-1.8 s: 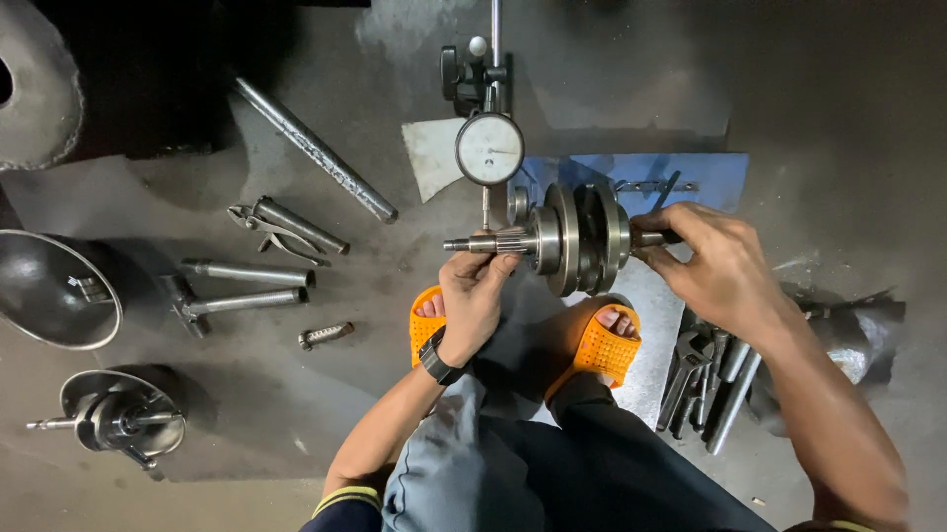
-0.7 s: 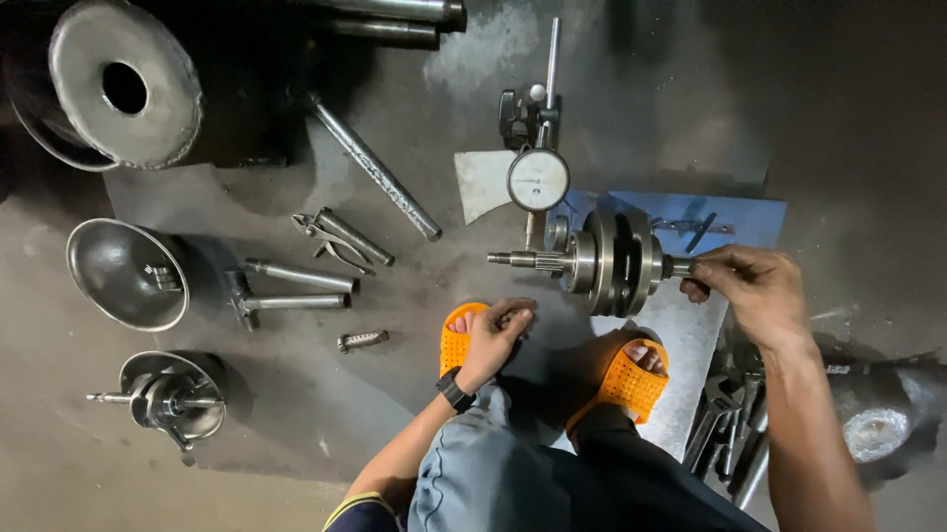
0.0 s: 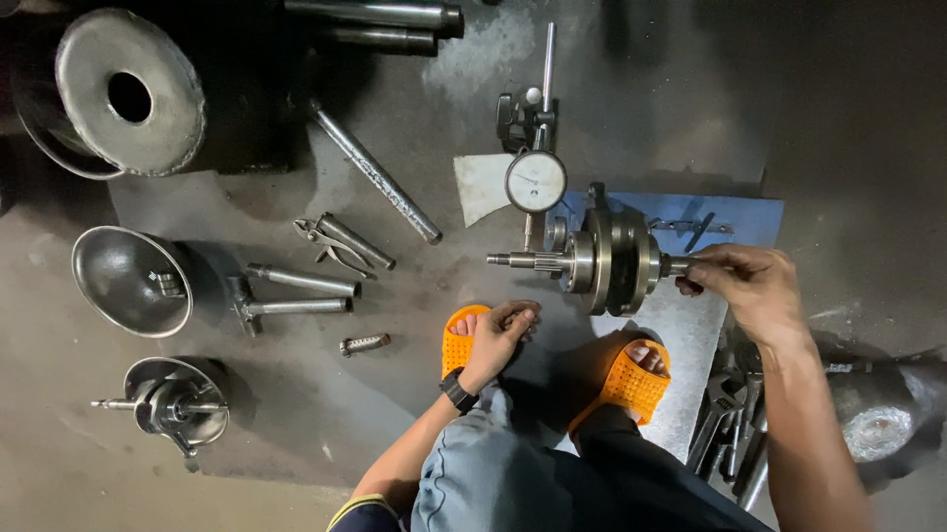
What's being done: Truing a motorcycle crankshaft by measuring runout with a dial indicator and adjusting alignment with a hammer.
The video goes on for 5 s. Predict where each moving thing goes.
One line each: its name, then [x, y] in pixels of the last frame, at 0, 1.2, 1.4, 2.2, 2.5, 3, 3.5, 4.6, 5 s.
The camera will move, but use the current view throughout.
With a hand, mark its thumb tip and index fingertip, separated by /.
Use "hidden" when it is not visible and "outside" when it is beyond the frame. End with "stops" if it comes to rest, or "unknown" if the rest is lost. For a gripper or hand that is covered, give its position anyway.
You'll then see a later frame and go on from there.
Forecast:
steel motorcycle crankshaft with bearing: [614, 262] [614, 263] [614, 263] [614, 264] [612, 265] [688, 420] outside [33, 226] [41, 229]
large hammer with long metal handle: [367, 163] [367, 163] [367, 163] [367, 163] [367, 163] [367, 163] [367, 163] [382, 173] [172, 148]
left hand: [532, 312]/[540, 307] [529, 312]/[539, 309] [529, 312]/[539, 310] [526, 297]/[532, 290] [532, 277]/[530, 285] [626, 440]/[621, 424] outside outside/[31, 247] outside/[43, 234]
right hand: [692, 274]/[693, 262] [690, 280]/[693, 261] [686, 286]/[694, 257] [689, 286]/[695, 258] [685, 264]/[676, 197] [732, 419]/[701, 322] outside/[746, 381] [276, 130]/[270, 93] outside

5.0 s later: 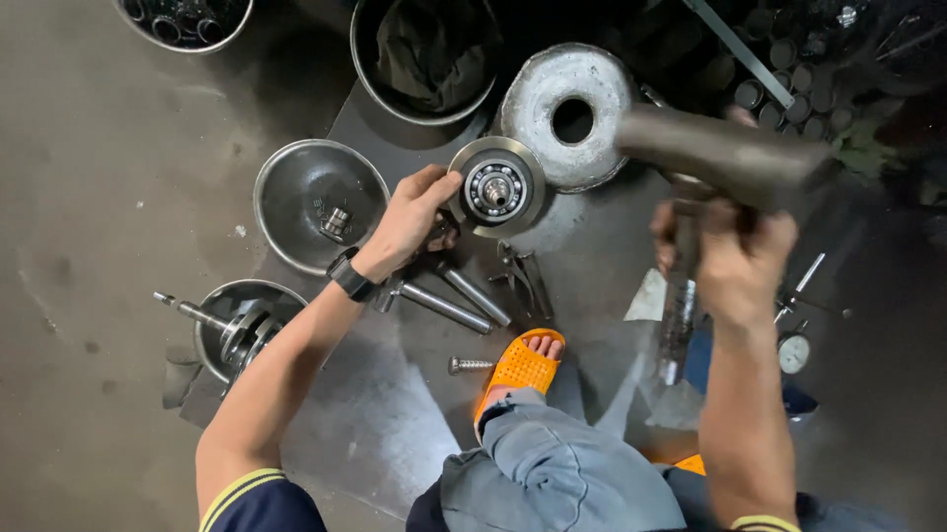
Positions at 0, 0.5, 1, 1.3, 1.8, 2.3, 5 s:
steel motorcycle crankshaft with bearing: [496, 188] [492, 191] [463, 238] [440, 290] [630, 315] outside [830, 447]
large hammer with long metal handle: [695, 222] [693, 199] [717, 222] [641, 248] [587, 247] stops
left hand: [457, 173]/[468, 183] [458, 172]/[435, 199] [428, 224]/[418, 251] [403, 278]/[422, 296] [570, 304]/[569, 343] outside outside
right hand: [711, 195]/[725, 136] [667, 191]/[670, 141] [735, 175]/[722, 189] [663, 209]/[673, 215] [706, 326]/[701, 298] outside unknown

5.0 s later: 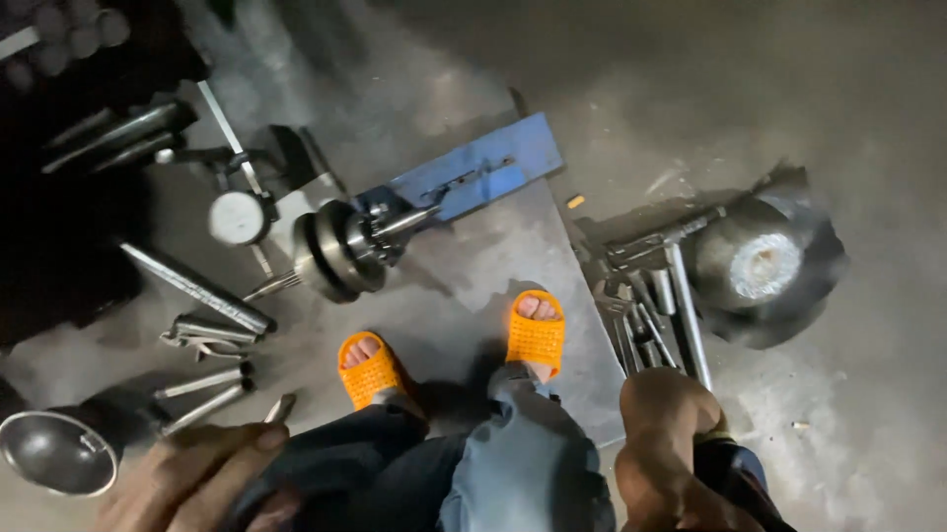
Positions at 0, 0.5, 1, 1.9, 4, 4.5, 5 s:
left hand: [295, 485]/[280, 422] [273, 433]/[255, 388] [300, 519]/[325, 486] [159, 514]/[209, 472] [359, 351]/[360, 335] [224, 408]/[223, 396] outside

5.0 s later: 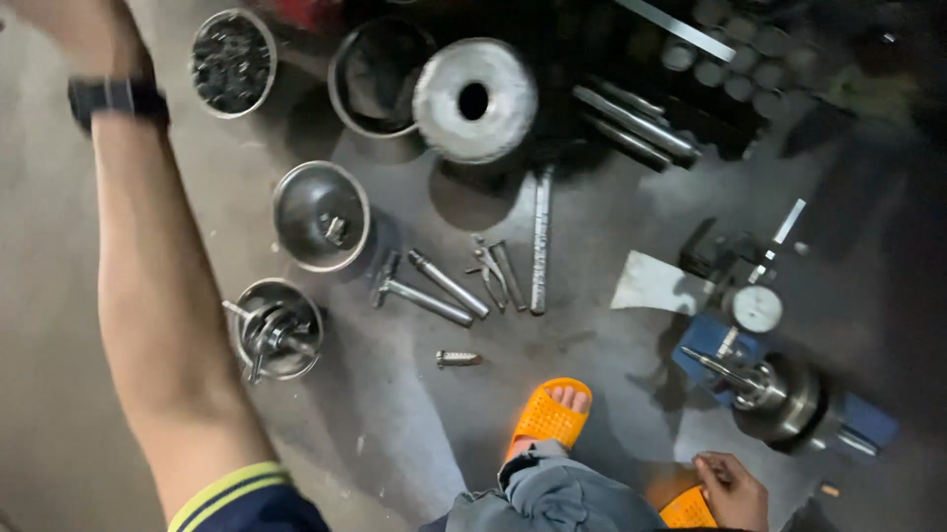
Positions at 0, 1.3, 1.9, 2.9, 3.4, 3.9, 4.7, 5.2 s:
steel motorcycle crankshaft with bearing: [777, 396] [788, 401] [804, 401] [794, 400] [790, 401] [793, 401] [807, 400] [808, 396]
dial indicator on stand: [756, 307] [756, 307] [756, 307] [756, 307] [756, 307] [756, 307] [756, 307] [742, 291]
left hand: outside [751, 411]/[739, 352] [750, 411]/[738, 354] [750, 409]/[739, 354] [750, 409]/[741, 355] [750, 409]/[738, 355] [693, 284]/[711, 213] [708, 254]/[720, 196]
right hand: [701, 461]/[701, 463] [863, 441]/[860, 434] [857, 458]/[881, 424] [857, 450]/[871, 432] [865, 458]/[868, 427] [854, 448]/[867, 431] [940, 459]/[903, 433] outside/[907, 441]

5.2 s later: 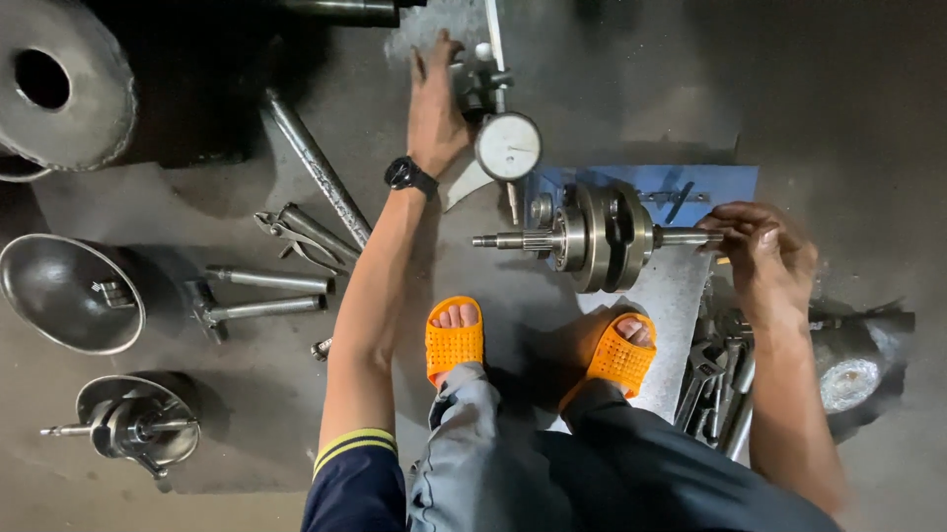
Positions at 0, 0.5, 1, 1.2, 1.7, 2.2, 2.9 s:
dial indicator on stand: [507, 146] [472, 161] [472, 188] [476, 185] [485, 196] [494, 195] [496, 195]
left hand: [487, 108]/[448, 33] [451, 140]/[403, 110] [442, 179]/[381, 134] [441, 179]/[398, 155] [449, 185]/[406, 165] [449, 187]/[393, 148] [452, 184]/[392, 147]
right hand: [761, 235]/[726, 219] [729, 231]/[704, 219] [707, 223]/[691, 220] [697, 226]/[687, 224] [698, 227]/[689, 239] [695, 228]/[684, 249] [696, 229]/[689, 240]

